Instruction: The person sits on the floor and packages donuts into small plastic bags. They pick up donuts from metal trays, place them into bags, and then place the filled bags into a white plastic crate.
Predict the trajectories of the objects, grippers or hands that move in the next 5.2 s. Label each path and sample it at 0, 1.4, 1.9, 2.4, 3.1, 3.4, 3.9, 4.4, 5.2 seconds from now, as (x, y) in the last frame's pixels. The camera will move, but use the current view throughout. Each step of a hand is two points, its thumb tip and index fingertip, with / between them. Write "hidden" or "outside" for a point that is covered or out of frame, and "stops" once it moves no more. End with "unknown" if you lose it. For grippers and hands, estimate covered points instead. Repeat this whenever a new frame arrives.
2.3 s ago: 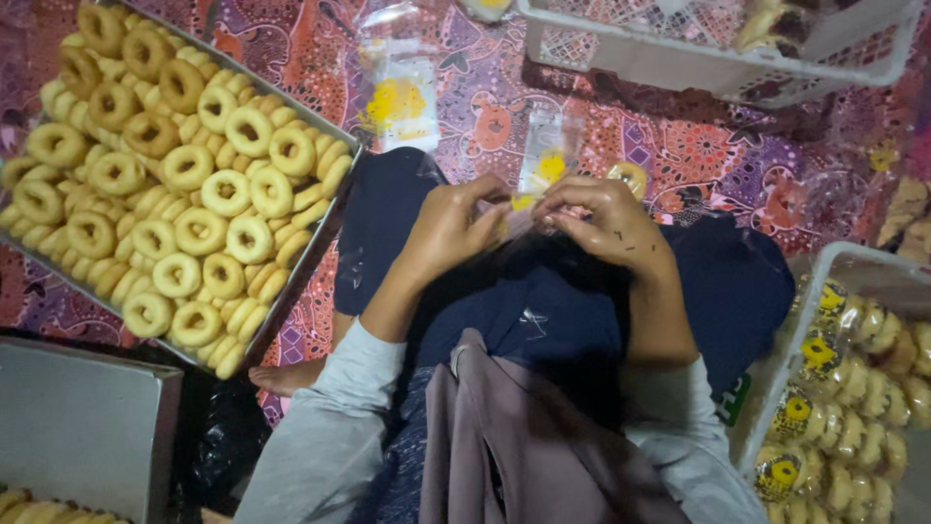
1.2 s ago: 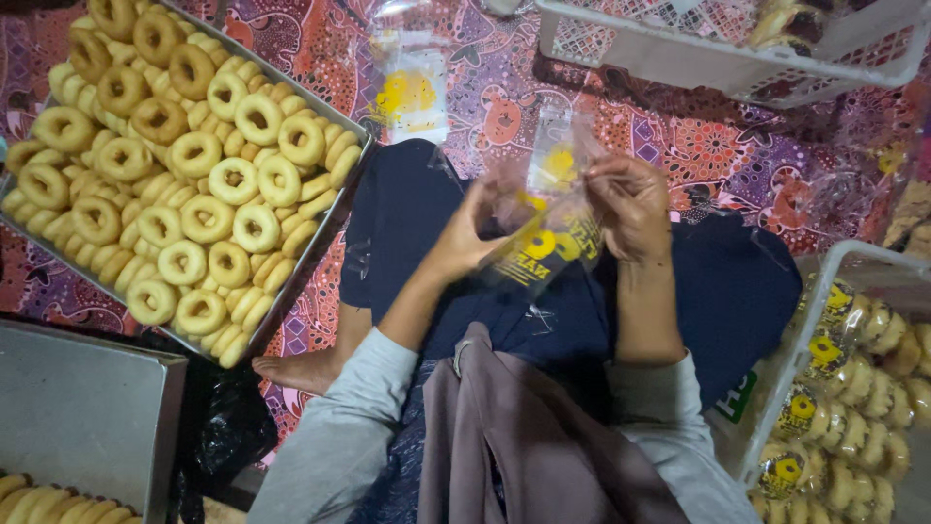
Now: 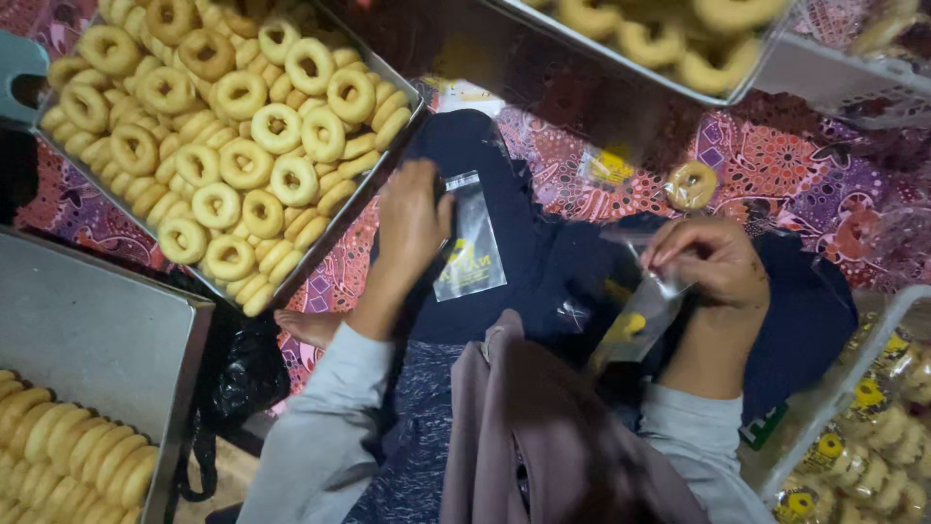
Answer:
clear bag with yellow logo: (465, 240) (481, 222) (479, 229) (477, 226) (476, 214) (447, 180) (434, 147) (466, 148) (527, 117)
clear bag with yellow logo: (611, 163) (611, 163) (639, 134) (665, 128) hidden hidden hidden hidden hidden
left hand: (449, 199)/(436, 174) (466, 216)/(463, 206) (460, 223)/(461, 218) (467, 221)/(468, 220) (446, 234)/(446, 225) (420, 200)/(422, 185) (417, 163)/(417, 144) (449, 144)/(448, 127) (496, 115)/(496, 100)
right hand: (669, 267)/(664, 259) (577, 145)/(567, 135) (649, 121)/(667, 144) (661, 130)/(684, 105) (519, 167)/(517, 139) (574, 122)/(585, 105) (716, 140)/(723, 145) (731, 153)/(754, 150) (651, 154)/(662, 136)

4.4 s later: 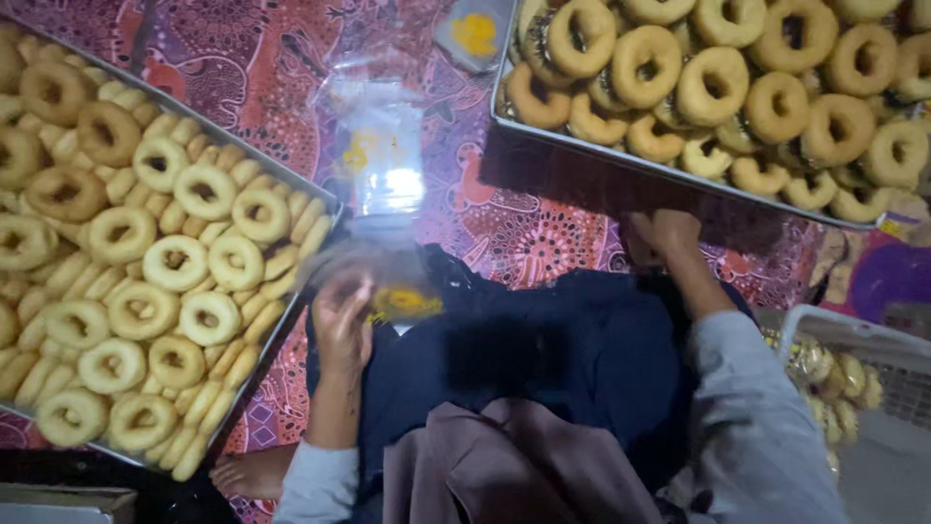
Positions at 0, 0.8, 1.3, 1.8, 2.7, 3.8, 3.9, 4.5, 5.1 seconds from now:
clear bag with yellow logo: (390, 287) (442, 238) (496, 221) (528, 234) (562, 245) (540, 250) (540, 250) (540, 250) hidden
stack of plastic bags: (474, 32) (474, 32) (474, 32) (474, 32) (477, 51) (416, 323) (419, 325) (435, 303) (566, 238)
left hand: (370, 285)/(365, 267) (410, 241)/(406, 227) (473, 216)/(468, 205) (512, 233)/(494, 193) (451, 60)/(441, 51) (386, 339)/(362, 316) (403, 334)/(387, 310) (429, 315)/(428, 299) (587, 230)/(593, 202)
right hand: (620, 208)/(637, 199) (555, 221)/(559, 200) (560, 202)/(561, 195) (614, 203)/(585, 193) (578, 229)/(583, 229) (419, 328)/(418, 311) (418, 335)/(417, 313) (453, 297)/(450, 281) (593, 217)/(593, 207)

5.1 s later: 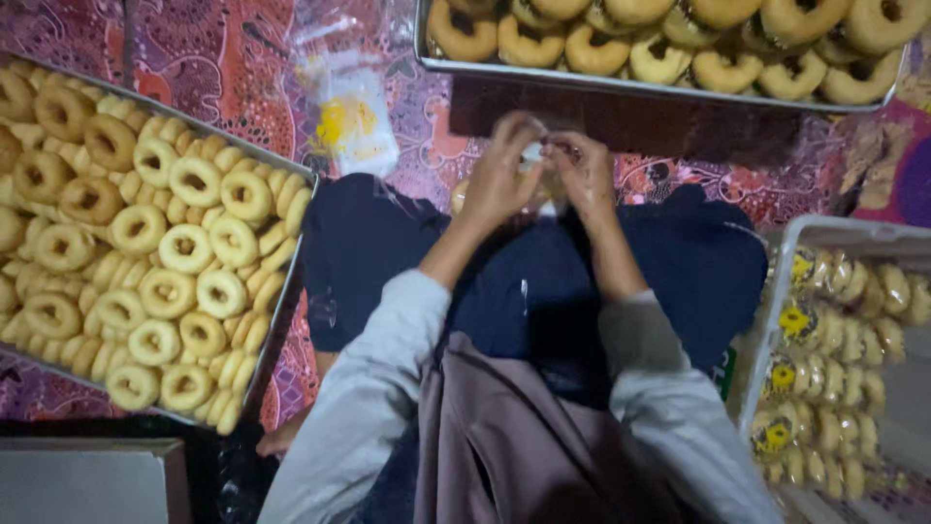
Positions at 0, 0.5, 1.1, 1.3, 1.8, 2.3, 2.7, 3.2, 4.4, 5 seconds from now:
wrapped donut: (464, 196) (464, 196) (464, 196) (464, 196) (464, 196) (464, 196) (464, 196) (464, 196) hidden (598, 265)
chocolate sprinkle donut: outside outside outside (564, 123) (483, 105) (363, 263) (367, 324) (374, 299) (607, 268) (674, 308)
clear bag with yellow logo: (535, 153) (560, 104) (411, 75) (421, 81) (463, 108) (335, 286) (331, 345) (344, 317) (608, 270) (690, 311)
left hand: (530, 173)/(530, 142) (544, 182)/(542, 154) (368, 63)/(399, 45) (377, 79)/(413, 54) (504, 171)/(470, 135) (390, 290)/(381, 280) (334, 291)/(337, 280) (326, 313)/(316, 297) (508, 203)/(481, 172) (588, 227)/(621, 252)
right hand: (546, 159)/(546, 148) (548, 166)/(555, 114) (536, 27)/outside (533, 148)/(577, 67) (485, 159)/(510, 107) (406, 271)/(392, 243) (344, 318)/(332, 305) (381, 328)/(368, 276) (608, 280)/(608, 256) (629, 321)/(676, 272)

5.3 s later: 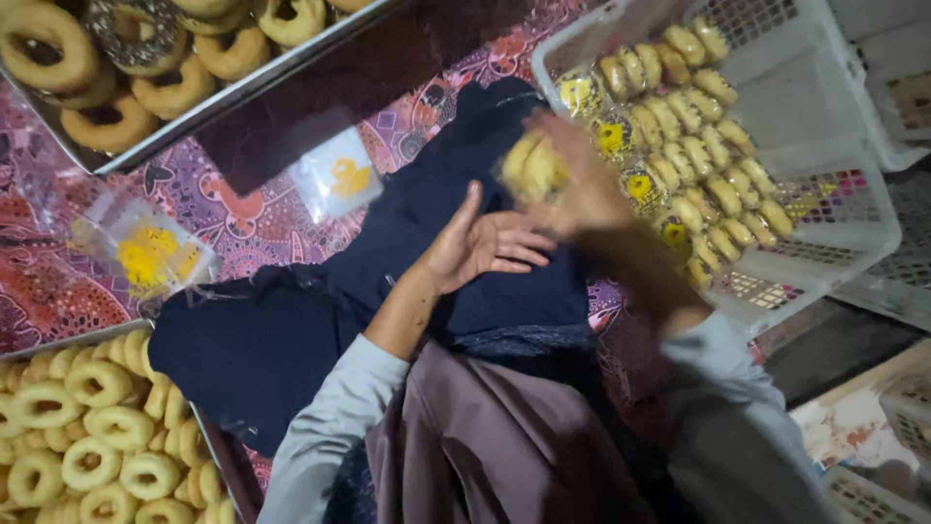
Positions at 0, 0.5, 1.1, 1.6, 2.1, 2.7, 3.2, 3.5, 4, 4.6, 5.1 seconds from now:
wrapped donut: (524, 164) (635, 52) (635, 52) (635, 52) (635, 52) (635, 52) hidden hidden hidden hidden hidden
chocolate sprinkle donut: (545, 170) (684, 96) (633, 88) (633, 88) (633, 88) (633, 88) hidden hidden hidden hidden hidden
clear bag with yellow logo: (545, 170) (684, 96) (633, 88) (633, 88) (633, 88) (633, 88) hidden hidden hidden hidden hidden
chocolate sprinkle donut: (48, 47) (48, 47) (48, 47) (48, 47) (48, 47) (48, 47) (144, 141) (183, 205) (137, 235) (236, 405) (224, 402)
clear bag with yellow logo: hidden hidden hidden (300, 149) (213, 153) (102, 173) (115, 185) (115, 203) (134, 242) (219, 405) (207, 405)
left hand: (467, 186)/(534, 213) (316, 181)/(318, 179) (312, 150)/(309, 149) (295, 169)/(288, 159) (209, 161)/(182, 142) (65, 180)/(49, 174) (71, 222)/(70, 174) (78, 223)/(80, 152) (266, 271)/(219, 250) (195, 394)/(190, 381) (165, 415)/(169, 400)
right hand: (522, 200)/(538, 125) (667, 122)/(678, 108) (384, 123)/(385, 100) (311, 151)/(323, 130) (243, 169)/(225, 137) (125, 94)/(93, 60) (135, 188)/(96, 73) (195, 240)/(141, 169) (189, 239)/(141, 207) (196, 411)/(175, 410) (214, 317)/(194, 312)

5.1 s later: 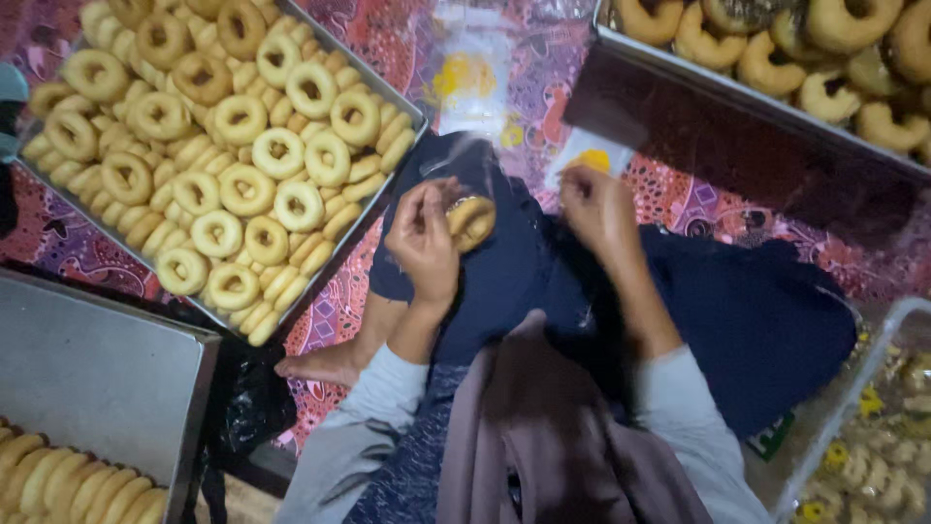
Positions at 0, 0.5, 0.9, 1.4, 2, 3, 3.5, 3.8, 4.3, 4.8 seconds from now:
chocolate sprinkle donut: (468, 221) (495, 228) (503, 215) (477, 178) (652, 153) hidden hidden hidden hidden (667, 174)
clear bag with yellow logo: (468, 211) (494, 225) (503, 209) (477, 179) (651, 153) hidden hidden hidden hidden (667, 174)
chocolate sprinkle donut: outside outside outside outside outside outside outside outside outside (581, 23)
clear bag with yellow logo: hidden hidden hidden hidden hidden (637, 110) (642, 69) (693, 21) outside outside
left hand: (445, 185)/(455, 179) (475, 198)/(482, 185) (462, 194)/(456, 171) (441, 205)/(450, 211) (573, 120)/(583, 95) (614, 123)/(619, 103) (602, 91)/(607, 78) (634, 108)/(633, 60) outside outside
right hand: (545, 172)/(538, 154) (500, 185)/(492, 150) (507, 228)/(504, 187) (516, 190)/(509, 193) (673, 146)/(670, 142) (659, 104)/(691, 57) (671, 106)/(670, 90) (639, 105)/(671, 42) outside (570, 33)/outside

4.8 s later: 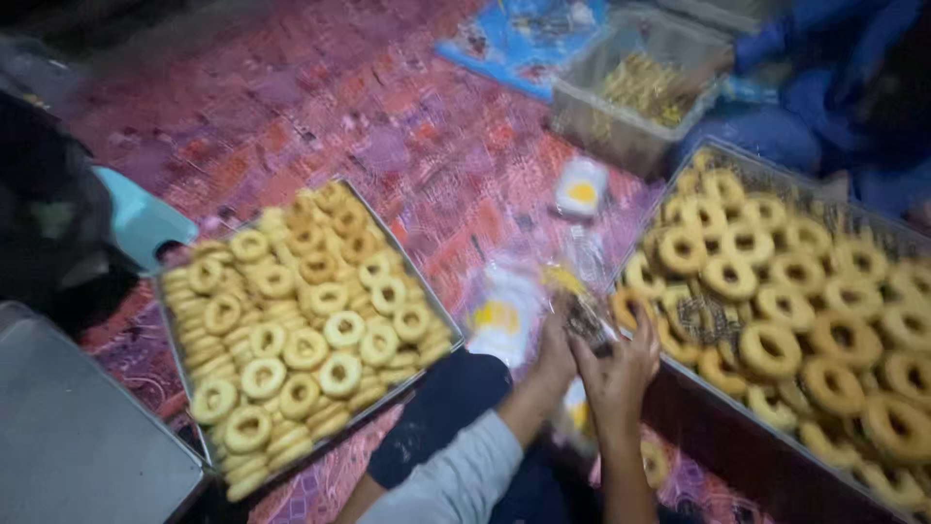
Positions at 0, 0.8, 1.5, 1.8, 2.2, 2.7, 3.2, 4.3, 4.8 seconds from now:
chocolate sprinkle donut: (650, 463) (650, 463) (650, 463) (650, 463) (650, 463) (683, 475) (711, 485) outside outside
clear bag with yellow logo: (650, 463) (650, 463) (650, 463) (650, 463) (650, 463) (683, 475) (711, 485) outside outside
chocolate sprinkle donut: (589, 323) (488, 432) (535, 416) (527, 446) (528, 427) outside outside outside outside
clear bag with yellow logo: (564, 284) (490, 425) (535, 417) (524, 443) (518, 422) outside outside outside outside
left hand: (558, 284)/(581, 284) (489, 387)/(496, 380) (513, 394)/(510, 380) (510, 400)/(520, 403) (501, 405)/(497, 413) (662, 477)/(701, 453) (684, 447)/(705, 472) (567, 373)/(575, 349) (586, 363)/(589, 344)
right hand: (580, 329)/(608, 298) (503, 422)/(508, 421) (537, 429)/(545, 392) (550, 416)/(531, 405) (542, 411)/(549, 422) outside outside outside outside

